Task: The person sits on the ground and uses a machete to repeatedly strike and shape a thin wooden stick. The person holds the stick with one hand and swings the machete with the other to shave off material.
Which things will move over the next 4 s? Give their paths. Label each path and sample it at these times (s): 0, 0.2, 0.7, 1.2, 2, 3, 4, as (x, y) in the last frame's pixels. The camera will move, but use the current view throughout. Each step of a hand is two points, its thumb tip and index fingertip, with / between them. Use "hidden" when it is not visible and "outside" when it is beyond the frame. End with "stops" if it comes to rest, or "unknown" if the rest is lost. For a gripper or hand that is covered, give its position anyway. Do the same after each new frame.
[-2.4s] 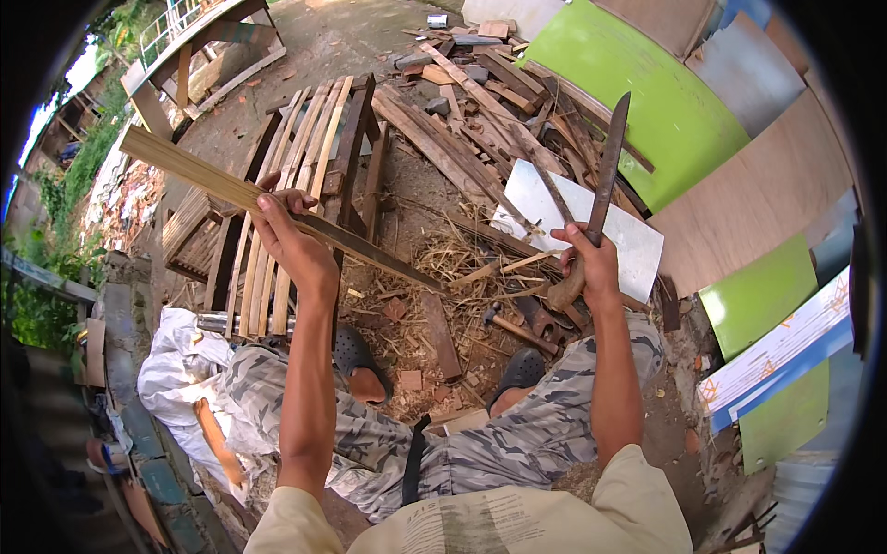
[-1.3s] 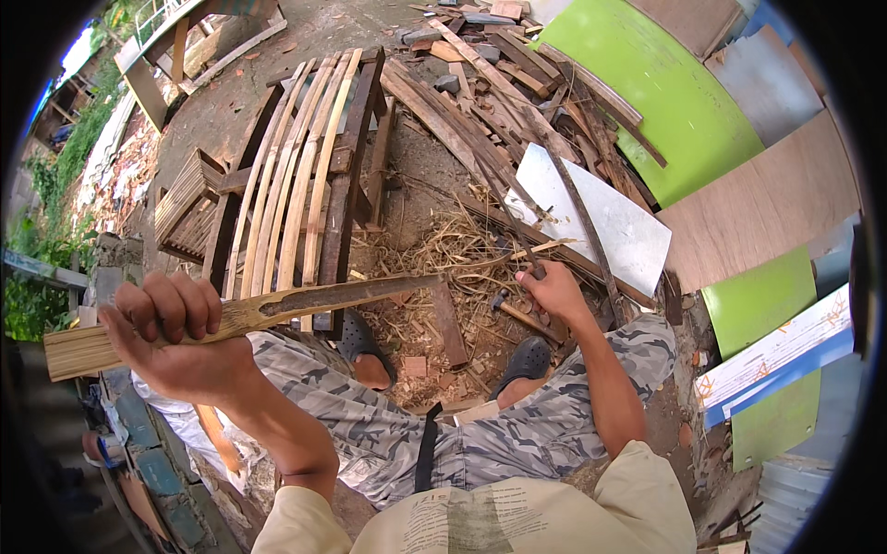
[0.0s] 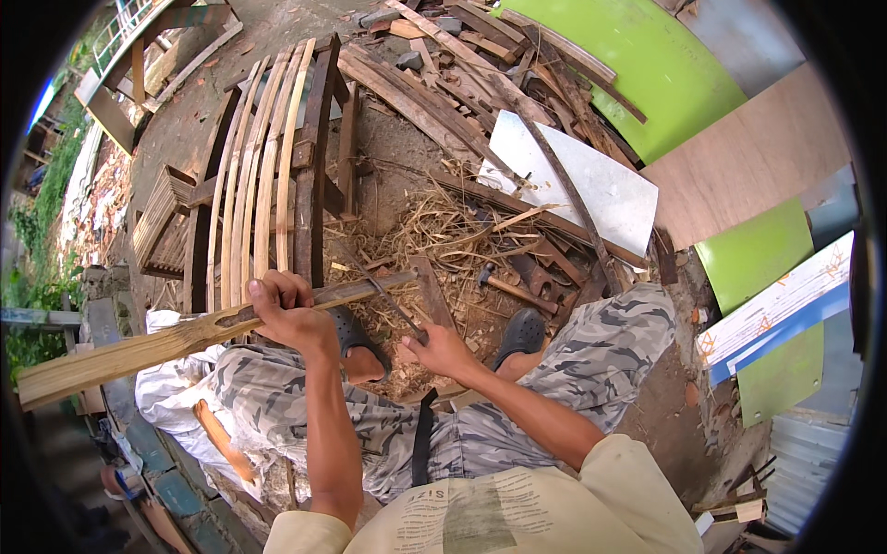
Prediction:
long thin wooden stick: (238, 321) (243, 290) (252, 293) (254, 299) (241, 271) (249, 291) (250, 283)
machete: (395, 307) (403, 291) (334, 294) (380, 293) (360, 296) (405, 304) (349, 300)
left hand: (251, 280)/(282, 301) (256, 255)/(287, 286) (240, 261)/(264, 285) (247, 264)/(271, 290) (246, 243)/(271, 271) (250, 259)/(274, 287) (241, 252)/(265, 277)
right hand: (407, 339)/(424, 338) (412, 337)/(426, 337) (389, 343)/(396, 345) (406, 336)/(417, 339) (392, 351)/(400, 353) (421, 339)/(432, 347) (402, 340)/(409, 339)

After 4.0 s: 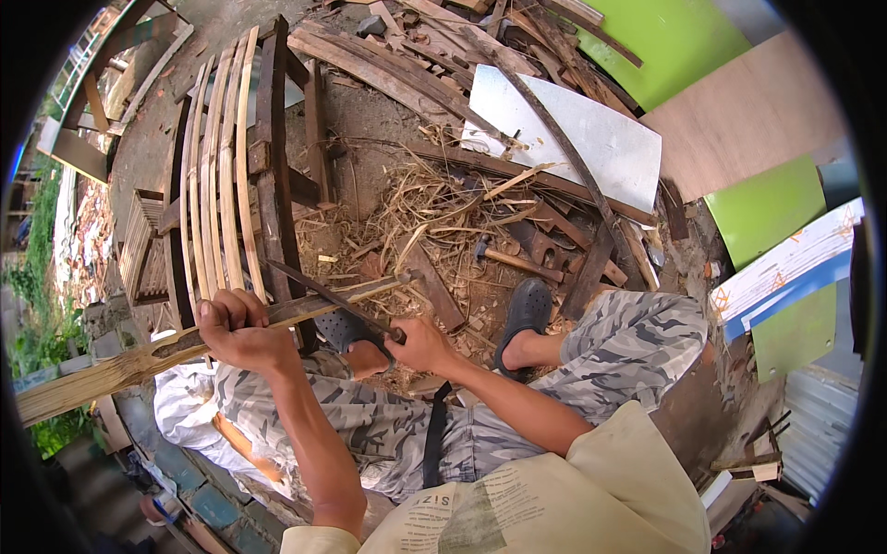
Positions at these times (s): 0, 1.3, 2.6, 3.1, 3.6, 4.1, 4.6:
long thin wooden stick: (215, 337) (220, 330) (215, 269) (203, 327) (208, 342) (202, 310) (198, 250)
machete: (337, 302) (423, 280) (402, 277) (424, 295) (402, 295) (428, 269) (431, 270)
left hand: (197, 305)/(230, 325) (205, 300)/(233, 326) (235, 233)/(256, 261) (199, 299)/(232, 321) (193, 316)/(225, 336) (190, 282)/(221, 305) (205, 219)/(234, 251)
right hand: (399, 337)/(407, 332) (432, 316)/(441, 318) (425, 323)/(437, 326) (437, 324)/(443, 332) (437, 328)/(443, 328) (440, 308)/(451, 312) (443, 313)/(450, 322)

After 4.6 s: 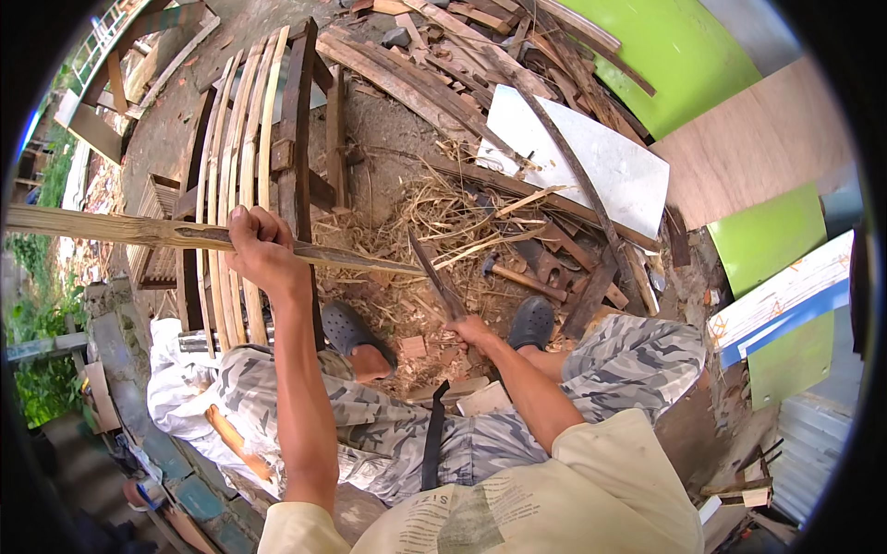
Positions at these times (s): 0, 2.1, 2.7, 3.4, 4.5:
long thin wooden stick: (222, 238) (247, 286) (228, 320) (232, 307) (231, 310)
machete: (437, 281) (447, 297) (382, 296) (398, 297) (362, 300)
left hand: (231, 209)/(257, 243) (205, 263)/(229, 286) (230, 286)/(256, 311) (218, 280)/(246, 303) (221, 279)/(250, 303)
right hand: (446, 324)/(452, 333) (466, 339)/(468, 339) (414, 350)/(423, 348) (426, 354)/(435, 351) (415, 360)/(426, 360)

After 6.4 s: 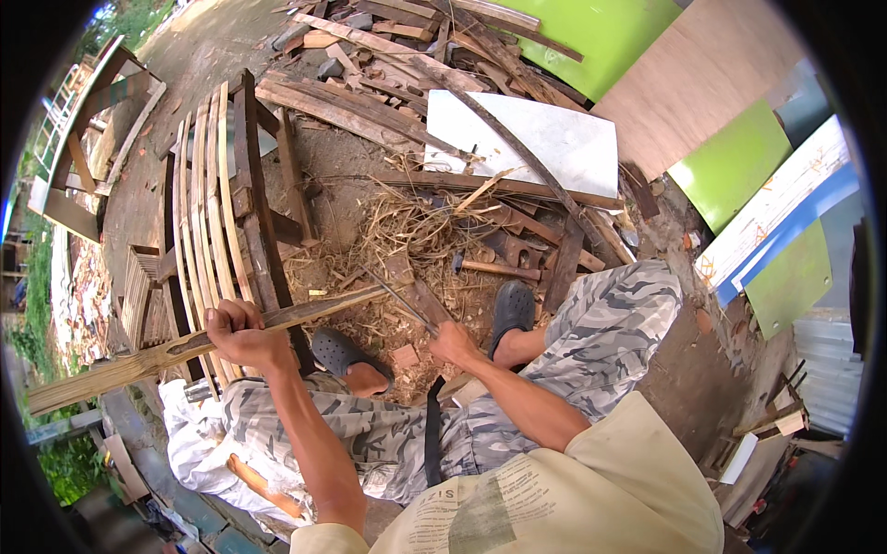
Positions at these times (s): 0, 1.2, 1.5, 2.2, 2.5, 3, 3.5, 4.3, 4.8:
long thin wooden stick: (211, 339) (232, 335) (221, 337) (223, 338) (220, 336) (226, 338) (241, 330) (240, 333) (249, 331)
machete: (402, 301) (345, 316) (356, 314) (349, 313) (409, 296) (414, 294) (362, 302) (424, 296) (384, 296)
left hand: (205, 314)/(232, 330) (200, 319)/(224, 337) (199, 318)/(226, 336) (196, 321)/(221, 338) (197, 318)/(223, 337) (205, 319)/(226, 337) (216, 325)/(231, 341) (224, 326)/(237, 341) (198, 350)/(235, 319)
right hand: (433, 343)/(440, 340) (408, 348)/(417, 340) (409, 351)/(419, 347) (404, 353)/(410, 341) (440, 335)/(446, 330) (442, 330)/(448, 327) (411, 340)/(420, 332) (449, 327)/(459, 326) (429, 330)/(437, 324)

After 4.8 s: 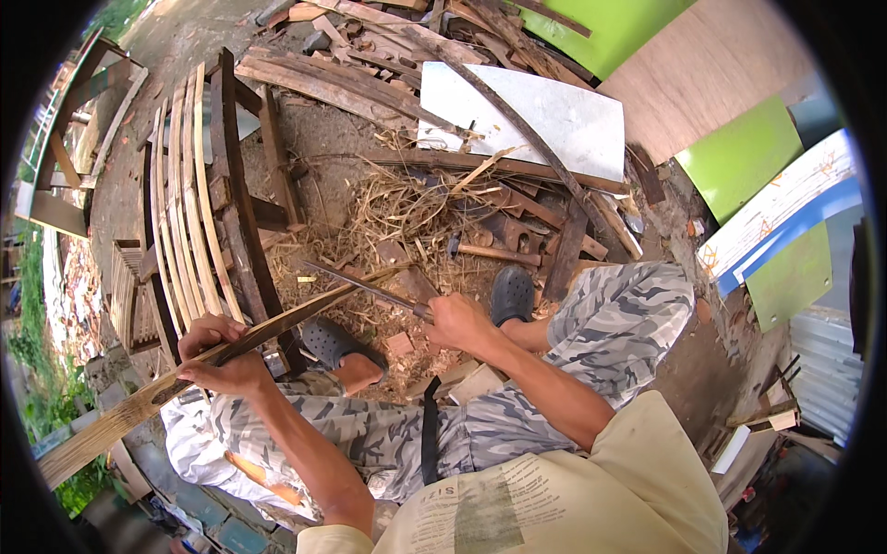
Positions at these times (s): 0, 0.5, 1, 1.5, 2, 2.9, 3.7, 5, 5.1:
long thin wooden stick: (229, 350) (240, 351) (235, 340) (237, 338) (236, 339) (219, 355) (187, 360) (238, 373) (237, 376)
machete: (374, 289) (435, 288) (390, 283) (382, 296) (394, 290) (382, 283) (369, 271) (468, 160) (455, 164)
left hand: (177, 379)/(213, 337) (181, 385)/(221, 350) (166, 367)/(201, 340) (158, 356)/(201, 353) (160, 353)/(202, 351) (181, 357)/(217, 363) (172, 380)/(213, 313) (153, 438)/(169, 413) (152, 440)/(168, 416)
right hand: (423, 326)/(432, 319) (463, 320)/(470, 319) (428, 325)/(437, 320) (425, 326)/(432, 318) (432, 324)/(438, 321) (427, 315)/(435, 308) (393, 314)/(406, 301) (490, 242)/(498, 229) (480, 244)/(489, 228)

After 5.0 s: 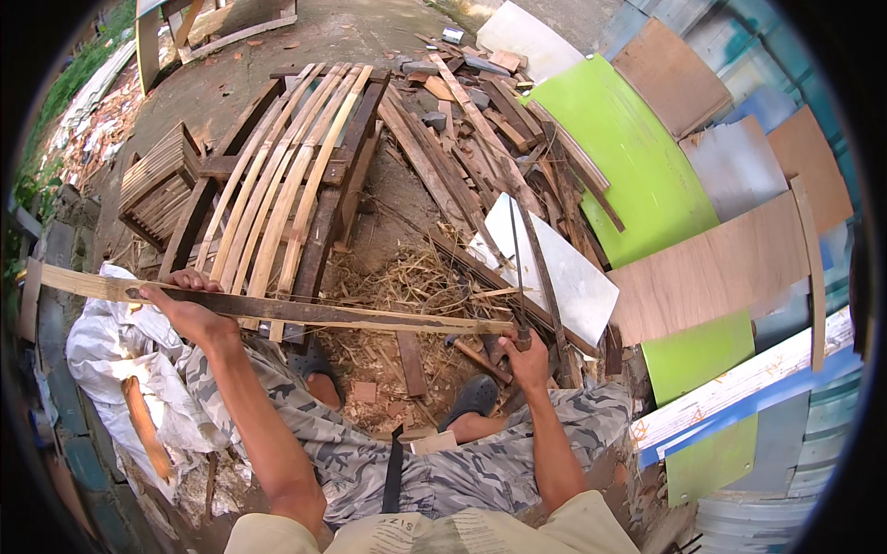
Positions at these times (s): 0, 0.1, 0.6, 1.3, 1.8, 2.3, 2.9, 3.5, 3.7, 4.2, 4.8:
long thin wooden stick: (277, 309) (277, 311) (280, 323) (250, 336) (230, 324) (247, 326) (255, 310) (267, 281) (292, 286) (292, 282) (286, 290)
machete: (520, 277) (511, 275) (456, 279) (561, 260) (443, 302) (449, 314) (454, 321) (416, 340) (474, 303) (430, 283) (415, 277)
left hand: (139, 290)/(178, 286) (136, 291)/(174, 288) (139, 293)/(175, 292) (114, 331)/(153, 320) (117, 364)/(153, 329) (119, 361)/(155, 334) (137, 330)/(184, 304) (185, 278)/(241, 265) (177, 261)/(228, 259) (219, 232)/(262, 248) (200, 240)/(241, 256)
right hand: (504, 339)/(513, 334) (498, 337)/(508, 329) (468, 337)/(476, 327) (528, 309)/(537, 306) (460, 347)/(468, 352) (462, 343)/(456, 357) (459, 344)/(453, 360) (424, 373)/(418, 385) (461, 366)/(469, 366) (429, 353)/(438, 335) (417, 338)/(428, 325)

